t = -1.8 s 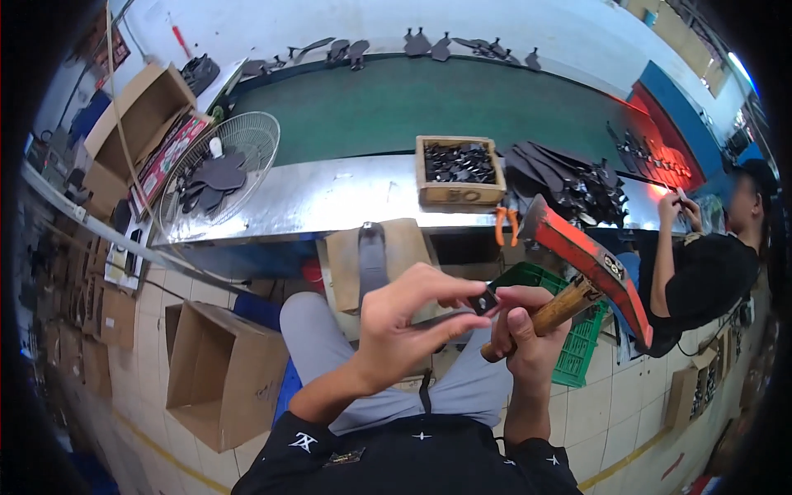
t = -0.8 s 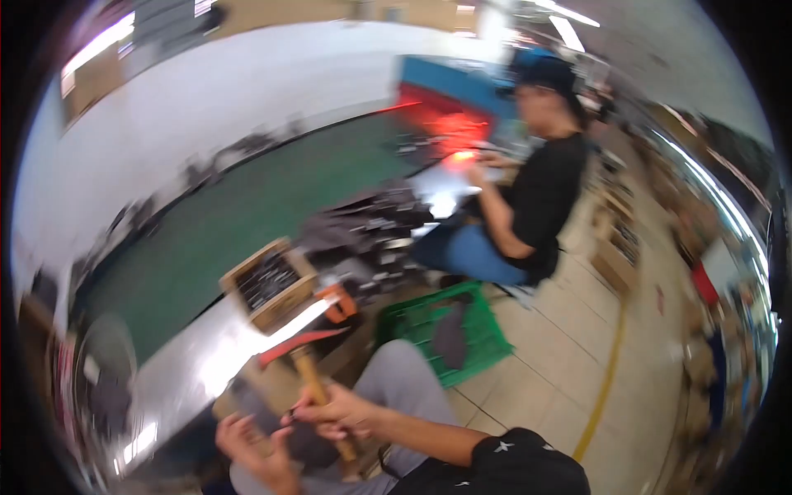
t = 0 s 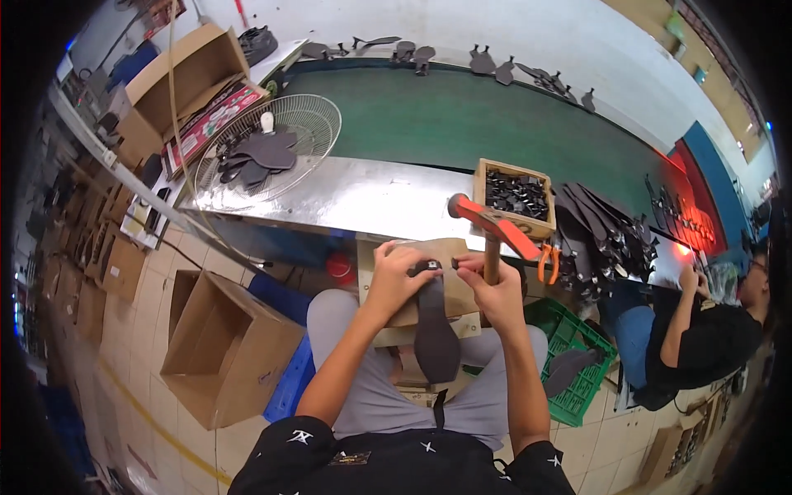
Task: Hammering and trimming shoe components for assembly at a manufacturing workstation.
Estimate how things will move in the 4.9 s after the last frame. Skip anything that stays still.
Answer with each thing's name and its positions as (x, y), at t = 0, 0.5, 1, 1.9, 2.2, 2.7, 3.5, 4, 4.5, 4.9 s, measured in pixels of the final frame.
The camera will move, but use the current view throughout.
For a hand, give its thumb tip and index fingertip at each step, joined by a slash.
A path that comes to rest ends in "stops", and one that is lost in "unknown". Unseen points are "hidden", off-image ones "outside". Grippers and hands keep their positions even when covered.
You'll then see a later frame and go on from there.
red-headed hammer with wooden handle: (493, 247) (422, 266) (465, 276) (479, 292) (503, 269) (441, 302) (441, 302) (441, 302) (438, 302) (533, 403)
dark grey heeled shoe sole: (434, 324) (438, 328) (438, 328) (441, 329) (433, 343) (436, 446) (277, 203) (257, 148) stops
dark grey heeled shoe sole: hidden hidden hidden hidden hidden hidden hidden (624, 210) (399, 355) (415, 315)
small black heel tip: (455, 264) (443, 266) (433, 267) (436, 267) (435, 295) (465, 395) hidden hidden hidden hidden
left hand: (435, 274)/(428, 260) (431, 282)/(423, 261) (432, 276)/(431, 261) (435, 285)/(432, 246) (431, 312)/(423, 304) (457, 418)/(470, 420) (252, 182)/(262, 170) (372, 217)/(362, 171) (406, 291)/(365, 233) (420, 229)/(407, 202)
right hand: (461, 271)/(463, 269) (443, 277)/(437, 264) (460, 310)/(464, 291) (469, 321)/(472, 287) (492, 295)/(499, 265) (471, 403)/(452, 386) (616, 258)/(614, 259) (638, 188)/(630, 198) (459, 322)/(485, 280) (511, 408)/(516, 400)

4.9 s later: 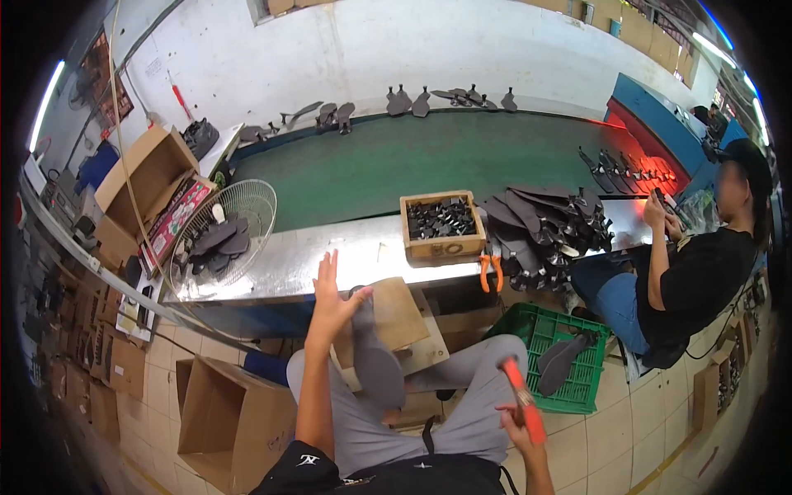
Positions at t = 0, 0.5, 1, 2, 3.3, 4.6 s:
red-headed hammer with wooden handle: (521, 406) (520, 420) (539, 373) (399, 284) (388, 310) (384, 323)
dark grey heeled shoe sole: (374, 353) (373, 358) (373, 358) (379, 356) (383, 363) (371, 426)
small black heel tip: hidden hidden (446, 217) (377, 297) (369, 306) (395, 386)
left hand: (358, 277)/(341, 257) (440, 215)/(442, 208) (441, 209)/(440, 206) (375, 299)/(366, 289) (369, 316)/(366, 301) (393, 402)/(395, 397)
right hand: (501, 417)/(503, 408) (503, 415)/(502, 410) (509, 373)/(509, 357) (385, 304)/(386, 289) (399, 328)/(398, 313) (406, 338)/(395, 315)

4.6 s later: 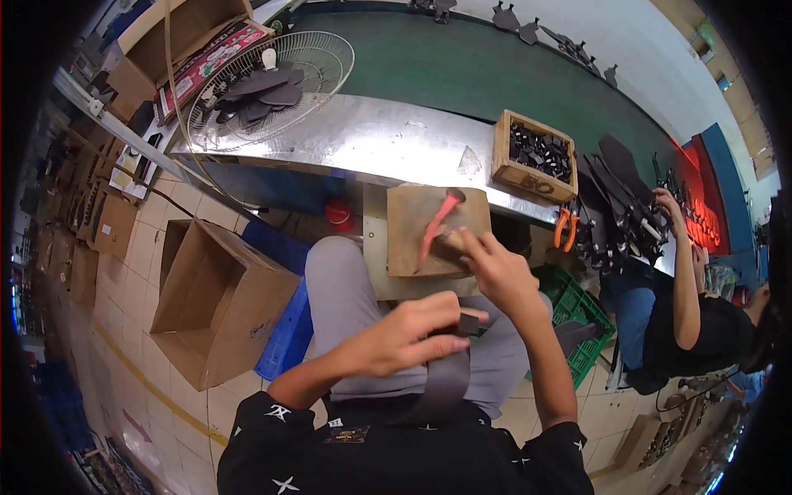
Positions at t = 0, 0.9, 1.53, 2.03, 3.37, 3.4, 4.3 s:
red-headed hammer with wooden handle: (452, 238) (458, 253) (458, 253) (458, 251) (524, 364) (522, 365) (561, 354)
dark grey heeled shoe sole: (445, 375) (441, 345) (250, 105) stops
dark grey heeled shoe sole: hidden hidden (637, 184) (431, 263) (425, 283) (422, 284) (414, 290)
left hand: (465, 344)/(461, 335) (442, 385)/(457, 357) (407, 179)/(390, 121) (438, 223)/(352, 145) (441, 215)/(441, 190) (440, 218)/(441, 188) (549, 148)/(546, 141)
right hand: (468, 261)/(466, 232) (528, 298)/(519, 279) (632, 184)/(629, 194) (462, 274)/(498, 222) (488, 361)/(487, 354) (488, 360)/(488, 352) (539, 346)/(540, 336)

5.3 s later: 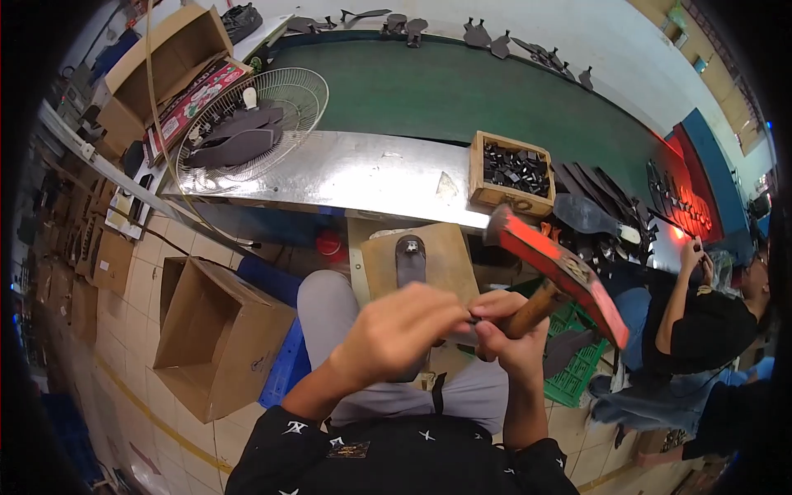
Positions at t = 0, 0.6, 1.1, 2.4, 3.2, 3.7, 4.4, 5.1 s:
red-headed hammer with wooden handle: (542, 301) (428, 242) (445, 236) (478, 255) (445, 291) (445, 291) (445, 291) (526, 374)
dark grey heeled shoe sole: (411, 275) (420, 326) (420, 324) (431, 340) (440, 455) (258, 184) (233, 148) (233, 148)
dark grey heeled shoe sole: hidden hidden hidden hidden hidden hidden (695, 375) (505, 316)
small black heel tip: (474, 321) (439, 276) (420, 251) (427, 293) (496, 416) hidden hidden hidden
left hand: (459, 335)/(457, 310) (417, 263)/(411, 245) (419, 260)/(416, 245) (424, 311)/(420, 302) (482, 434)/(483, 437) (228, 156)/(243, 140) (493, 260)/(491, 191) (438, 219)/(432, 202)
right hand: (474, 330)/(477, 312) (434, 263)/(430, 248) (449, 271)/(448, 250) (480, 292)/(485, 256) (500, 427)/(487, 403) (663, 231)/(668, 238) (569, 316)/(550, 235) (519, 388)/(523, 386)

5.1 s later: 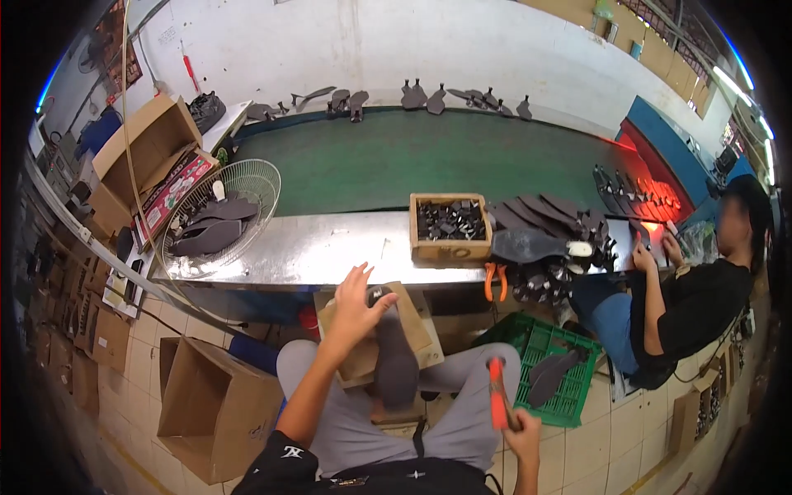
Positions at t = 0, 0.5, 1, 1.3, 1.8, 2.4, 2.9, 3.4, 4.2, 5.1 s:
red-headed hammer with wooden handle: (506, 407) (505, 409) (556, 363) (504, 353) (417, 284) (397, 294) (431, 292) (458, 303) (407, 303) (393, 337)
dark grey heeled shoe sole: (394, 353) (433, 373) (433, 373) (433, 373) (395, 360) (395, 368) (391, 367) (394, 365) (393, 394) (389, 444)
small black heel tip: hidden hidden (473, 306) (445, 347) (396, 293) (394, 299) (393, 303) (394, 302) (411, 357) (426, 416)
left hand: (382, 282)/(375, 267) (416, 208)/(418, 205) (458, 315)/(457, 308) (427, 359)/(427, 350) (393, 307)/(390, 290) (390, 315)/(392, 298) (392, 314)/(390, 299) (396, 317)/(390, 286) (406, 375)/(403, 363) (420, 429)/(441, 446)
right hand: (502, 422)/(506, 419) (486, 405)/(484, 400) (524, 358)/(522, 342) (451, 359)/(452, 339) (406, 301)/(406, 290) (408, 307)/(400, 293) (420, 314)/(418, 299) (442, 329)/(445, 300) (408, 310)/(409, 290) (452, 408)/(411, 421)

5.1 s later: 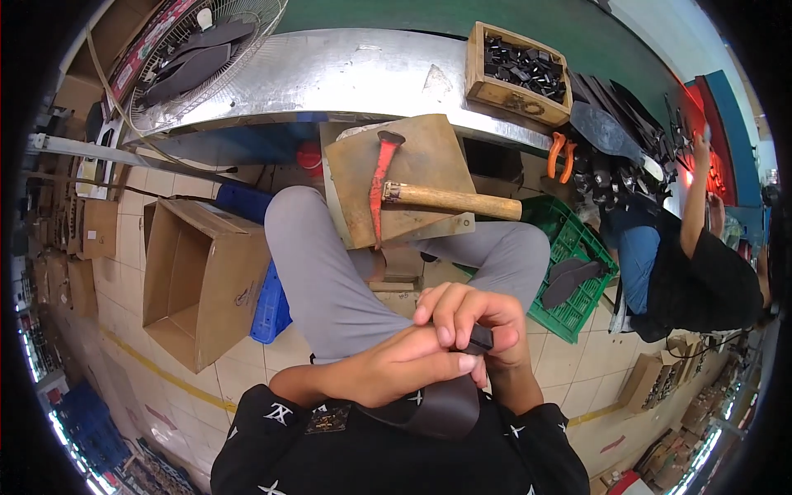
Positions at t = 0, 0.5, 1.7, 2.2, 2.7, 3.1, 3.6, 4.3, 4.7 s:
red-headed hammer with wooden handle: (428, 197) (428, 197) (428, 197) (428, 197) (428, 197) (428, 197) (424, 197) (556, 307) (531, 292)
dark grey heeled shoe sole: (439, 398) (447, 398) (433, 372) (208, 56) (205, 50) stops
dark grey heeled shoe sole: hidden hidden hidden hidden hidden (666, 143) (357, 240) (418, 220) (418, 220)
small black heel tip: (480, 338) (494, 336) (479, 308) hidden hidden hidden hidden hidden hidden
left hand: (471, 357)/(487, 378) (482, 355)/(492, 381) (478, 331)/(482, 344) (130, 86)/(116, 96) (254, 91)/(223, 62) (449, 122)/(447, 53) (356, 170)/(293, 86) (511, 68)/(517, 55) (503, 58)/(502, 54)
right hand: (531, 344)/(455, 338) (541, 331)/(468, 340) (521, 299)/(444, 301) (629, 191)/(625, 197) (620, 155)/(624, 134) (672, 139)/(677, 135) (443, 216)/(480, 170) (534, 299)/(527, 294) (508, 286)/(507, 277)

